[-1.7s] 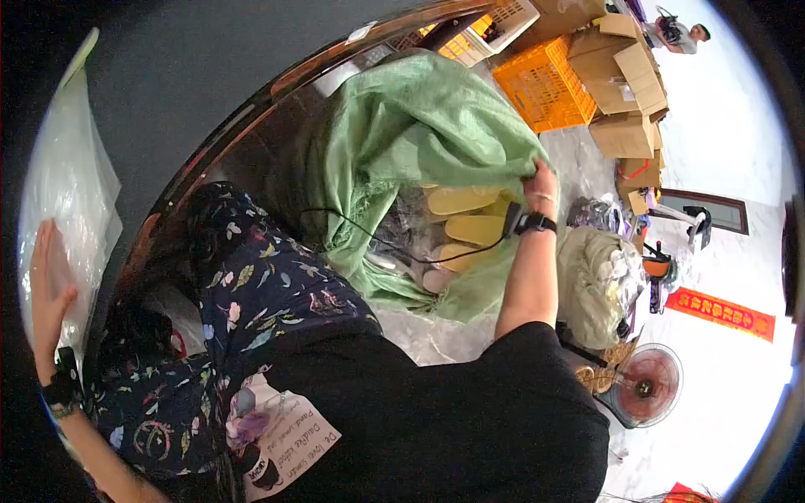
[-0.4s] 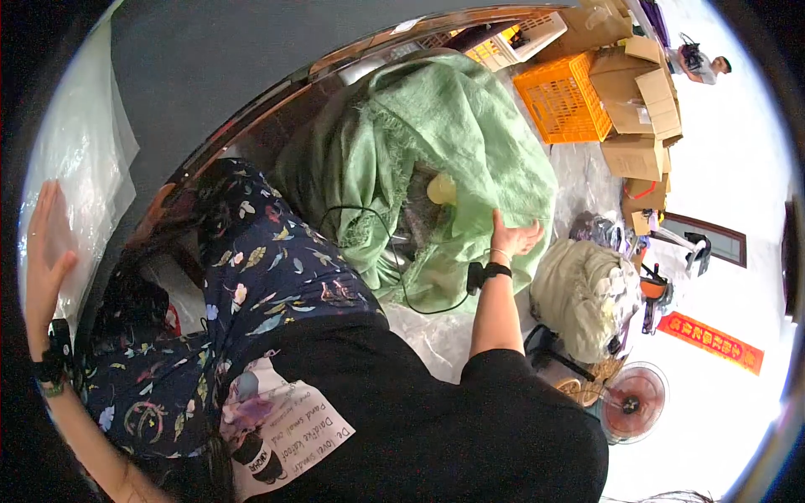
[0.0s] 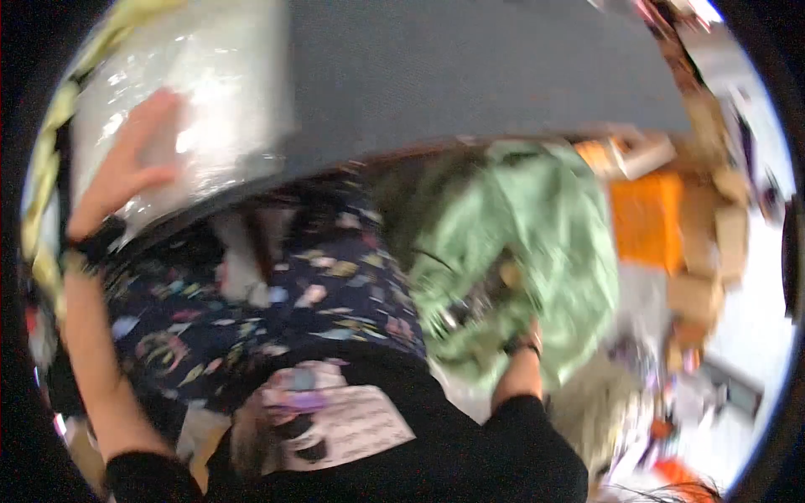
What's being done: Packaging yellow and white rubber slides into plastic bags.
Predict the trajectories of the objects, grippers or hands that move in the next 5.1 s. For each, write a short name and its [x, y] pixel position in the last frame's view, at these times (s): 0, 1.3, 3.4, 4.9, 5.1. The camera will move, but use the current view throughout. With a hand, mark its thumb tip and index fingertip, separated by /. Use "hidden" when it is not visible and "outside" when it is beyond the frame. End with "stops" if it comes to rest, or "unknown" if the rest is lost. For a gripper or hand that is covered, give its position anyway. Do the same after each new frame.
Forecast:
left hand: [170, 177]/[168, 100] [189, 176]/[194, 100] [175, 165]/[179, 91] unknown
right hand: [501, 315]/[519, 307] [595, 228]/[583, 216] [659, 367]/[663, 365] [639, 239]/[633, 234] [608, 190]/[606, 186]

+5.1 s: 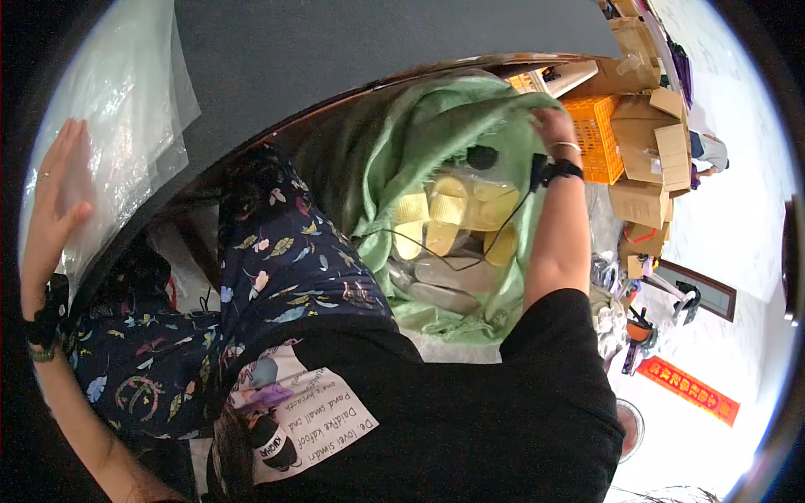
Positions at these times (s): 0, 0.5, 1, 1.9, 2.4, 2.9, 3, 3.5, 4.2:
bagged pair of yellow slides: [428, 220] [428, 220] [404, 218] [615, 38] outside stops
bagged pair of yellow slides: [493, 207] [493, 207] [493, 207] [493, 207] [493, 207] [493, 207] [466, 199] [467, 191] [476, 227]
right hand: [536, 110]/[533, 107] [453, 207]/[483, 206] [414, 218]/[446, 207] [741, 148]/[719, 105] [512, 87]/[478, 96] [468, 225]/[467, 234] [468, 221]/[464, 234] [465, 197]/[454, 203] [528, 255]/[508, 245]

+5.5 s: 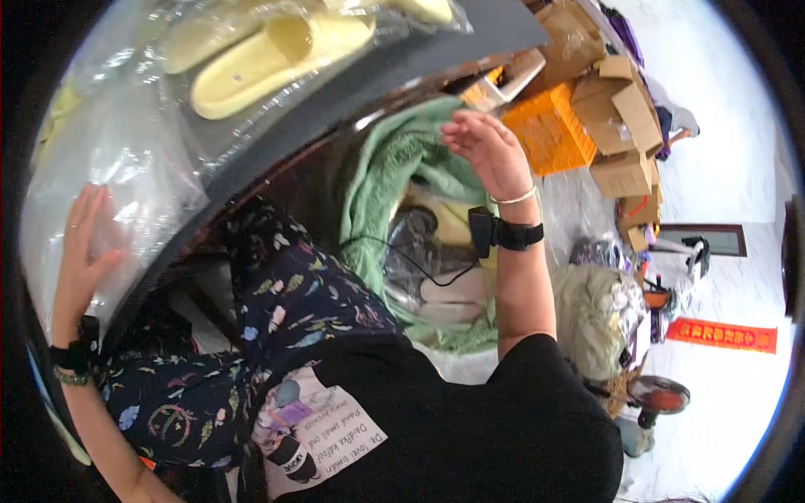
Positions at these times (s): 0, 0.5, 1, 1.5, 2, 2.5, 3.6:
green woven sack: [421, 220] [421, 220] [421, 220] [421, 220] [421, 220] [421, 220] [452, 216]
bagged pair of white slides: [453, 298] [453, 298] [454, 303] [443, 287] [563, 156] outside hidden
right hand: [465, 125]/[447, 119] [446, 305]/[455, 284] [451, 310]/[461, 283] [457, 301]/[461, 292] [604, 202]/[600, 171] outside [515, 209]/[519, 202]

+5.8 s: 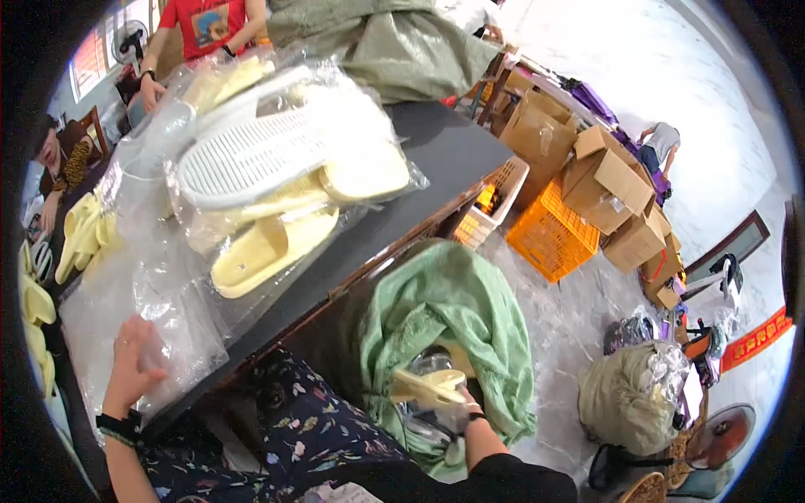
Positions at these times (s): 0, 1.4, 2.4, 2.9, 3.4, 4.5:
yellow rubber slide: [438, 381] [95, 302] [76, 389] [60, 383] [70, 402] hidden
yellow rubber slide: [421, 391] [123, 245] [106, 328] [44, 282] [53, 330] hidden
clear plastic bag: [428, 396] hidden hidden hidden [43, 301] [60, 353]
right hand: [447, 389]/[441, 388] [181, 241]/[169, 248] [100, 322]/[91, 342] [137, 255]/[133, 278] [168, 227]/[160, 261] [167, 281]/[157, 235]

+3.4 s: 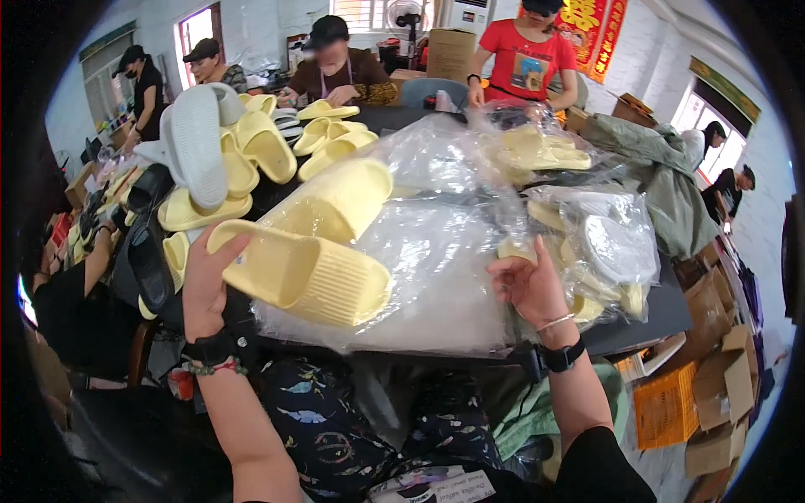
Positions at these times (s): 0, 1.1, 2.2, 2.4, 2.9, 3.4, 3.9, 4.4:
yellow rubber slide: [302, 270] [263, 235] [345, 252] [341, 254] [343, 255] [340, 250] [383, 289] [382, 296]
yellow rubber slide: [330, 204] [277, 190] [354, 214] [352, 213] [355, 214] [354, 208] [394, 231] [394, 230]
clear plastic bag: [421, 195] [397, 245] [395, 279] [396, 282] [387, 282] stops
left hand: [245, 237]/[242, 222] [218, 223]/[213, 216] [301, 241]/[301, 239] [296, 241]/[294, 237] [299, 240]/[296, 236] [295, 236]/[293, 232] [336, 273]/[326, 279] [354, 269]/[358, 216]
right hand: [526, 242]/[491, 254] [496, 274]/[505, 236] [465, 328]/[468, 273] [471, 330]/[467, 281] [443, 299]/[437, 227] [439, 309]/[451, 245] [436, 331]/[441, 274] [433, 332]/[439, 275]

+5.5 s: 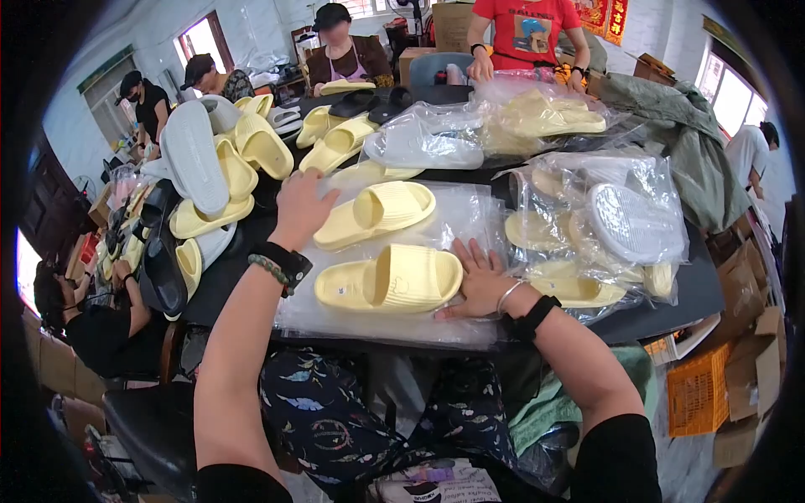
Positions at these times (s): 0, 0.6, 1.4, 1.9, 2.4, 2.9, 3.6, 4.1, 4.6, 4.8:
yellow rubber slide: [390, 282] [373, 268] [396, 244] [338, 265] [287, 269] [162, 195] [173, 221] [166, 222] stops
yellow rubber slide: [375, 214] [375, 211] [410, 184] [341, 218] [290, 221] [170, 141] [184, 169] stops
left hand: [342, 192]/[321, 176] [393, 248]/[372, 201] [405, 193]/[410, 203] [357, 222]/[349, 232] [289, 224]/[283, 226] [162, 161]/[144, 156] [179, 189]/[168, 194] [225, 162]/[212, 149] [419, 303]/[417, 280] [413, 308]/[416, 277]
right hand: [439, 321]/[445, 261] [462, 338]/[449, 257] [455, 334]/[452, 257] [457, 332]/[457, 253] [461, 332]/[459, 254] [461, 334]/[462, 253] [466, 330]/[469, 248] [468, 329]/[467, 247] [463, 323]/[459, 245] [473, 306]/[454, 252]

